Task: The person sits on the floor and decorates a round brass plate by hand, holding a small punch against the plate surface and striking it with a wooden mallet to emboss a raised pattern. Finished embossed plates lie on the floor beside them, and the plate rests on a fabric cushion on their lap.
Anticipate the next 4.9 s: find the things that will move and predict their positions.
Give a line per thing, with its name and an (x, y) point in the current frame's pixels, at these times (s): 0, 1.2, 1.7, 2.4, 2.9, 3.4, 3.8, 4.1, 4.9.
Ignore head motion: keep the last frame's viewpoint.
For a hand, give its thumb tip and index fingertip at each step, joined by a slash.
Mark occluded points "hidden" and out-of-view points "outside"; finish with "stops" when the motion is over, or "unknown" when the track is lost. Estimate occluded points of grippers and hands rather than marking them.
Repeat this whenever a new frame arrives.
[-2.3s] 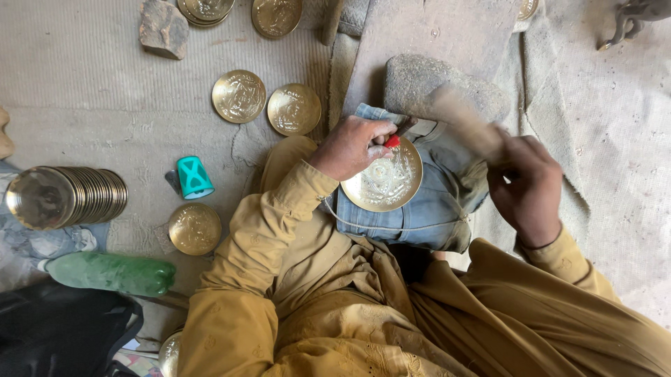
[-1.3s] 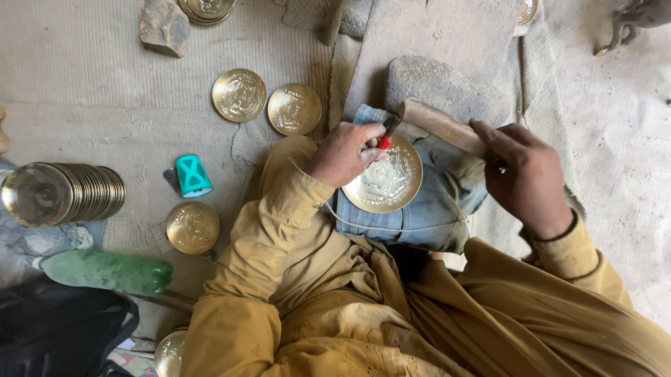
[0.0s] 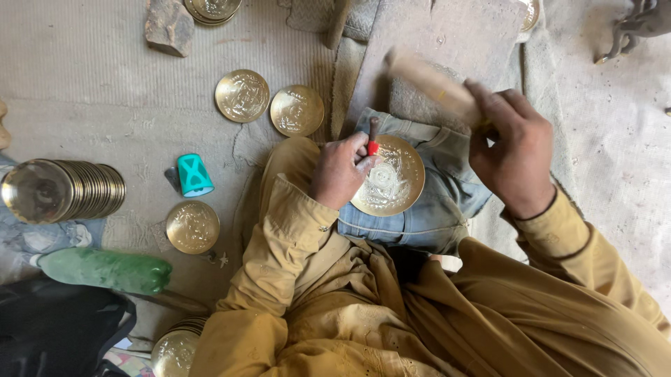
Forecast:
embossed round brass plate: (385, 175) (388, 181) (394, 182) (404, 177) (409, 172) stops
small metal punch with red band: (373, 145) (344, 154) (344, 149) (348, 155) (358, 156) (363, 169) (365, 152) (376, 161) (392, 160)
wooden stick mallet with yellow end: (456, 98) (444, 153) (461, 154) (495, 144) (493, 145) (464, 147) (476, 162) (489, 151) (474, 139)
left hand: (382, 158)/(370, 153) (354, 166)/(348, 161) (358, 162)/(354, 156) (360, 164)/(356, 161) (368, 162)/(363, 157) (366, 171)/(361, 162) (369, 157)/(368, 146) (384, 170)/(380, 157) (394, 172)/(392, 145)
right hand: (471, 122)/(460, 91) (423, 192)/(430, 158) (433, 188)/(440, 165) (450, 182)/(464, 156) (455, 176)/(470, 154) (455, 164)/(469, 154) (453, 196)/(466, 177) (467, 192)/(491, 157) (502, 167)/(483, 136)

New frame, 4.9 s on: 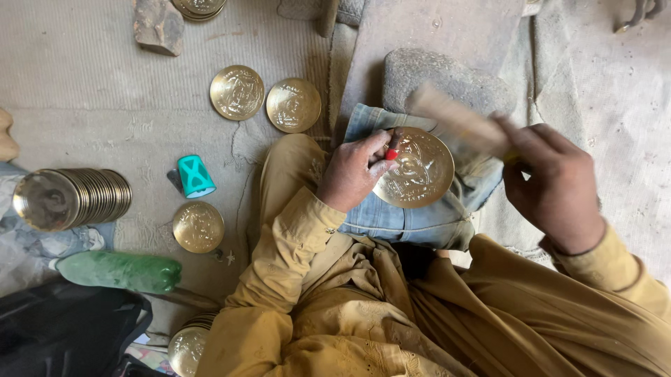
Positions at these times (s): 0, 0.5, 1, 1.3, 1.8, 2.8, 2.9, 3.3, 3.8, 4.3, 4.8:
small metal punch with red band: (392, 152) (386, 154) (384, 154) (374, 156) (368, 150) (363, 174) (371, 179) (364, 166) (366, 175) (392, 129) (386, 139)
wooden stick mallet with yellow end: (477, 128) (472, 121) (471, 122) (465, 126) (452, 221) (505, 196) (492, 192) (480, 197) (479, 203) (503, 191) (526, 158)
thin white string: (401, 230) (401, 230) (401, 230) (401, 230) (401, 230) (411, 191) stops
left hand: (395, 165)/(392, 137) (395, 164)/(386, 146) (396, 163)/(387, 146) (387, 161)/(374, 151) (373, 158)/(364, 147) (346, 185)/(355, 172) (352, 182)/(363, 170) (370, 173)/(368, 159) (368, 178)/(367, 164) (379, 129)/(387, 118) (391, 150)/(391, 122)
right hand: (509, 156)/(486, 125) (499, 121)/(471, 102) (486, 110)/(449, 103) (505, 140)/(474, 111) (461, 234)/(462, 217) (481, 197)/(502, 194) (482, 195)/(498, 193) (470, 207)/(489, 205) (459, 210)/(477, 206) (476, 205)/(496, 204) (531, 195)/(541, 151)

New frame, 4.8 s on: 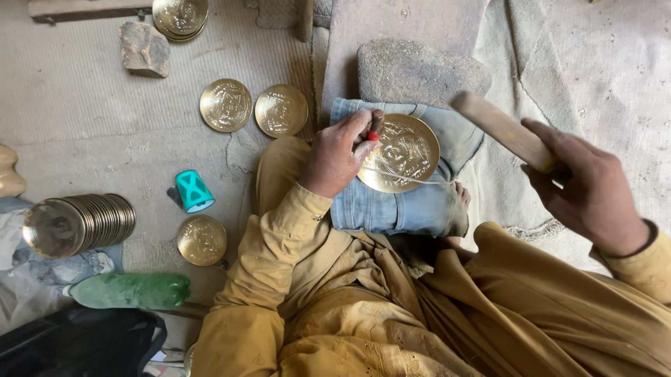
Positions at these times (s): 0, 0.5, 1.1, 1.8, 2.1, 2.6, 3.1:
small metal punch with red band: (373, 133) (376, 137) (365, 137) (359, 142) (354, 145) (353, 151) (354, 154)
wooden stick mallet with yellow end: (514, 136) (458, 116) (439, 101) (446, 114) (431, 115) (433, 125) (449, 123)
left hand: (379, 143)/(376, 116) (378, 146)/(377, 117) (373, 147)/(365, 125) (371, 150)/(357, 139) (369, 152)/(353, 142) (367, 158)/(350, 148) (364, 159)/(354, 144)
right hand: (523, 172)/(526, 127) (484, 135)/(472, 102) (477, 119)/(460, 93) (462, 111)/(434, 91) (452, 115)/(427, 93) (437, 127)/(417, 104) (471, 150)/(467, 110)

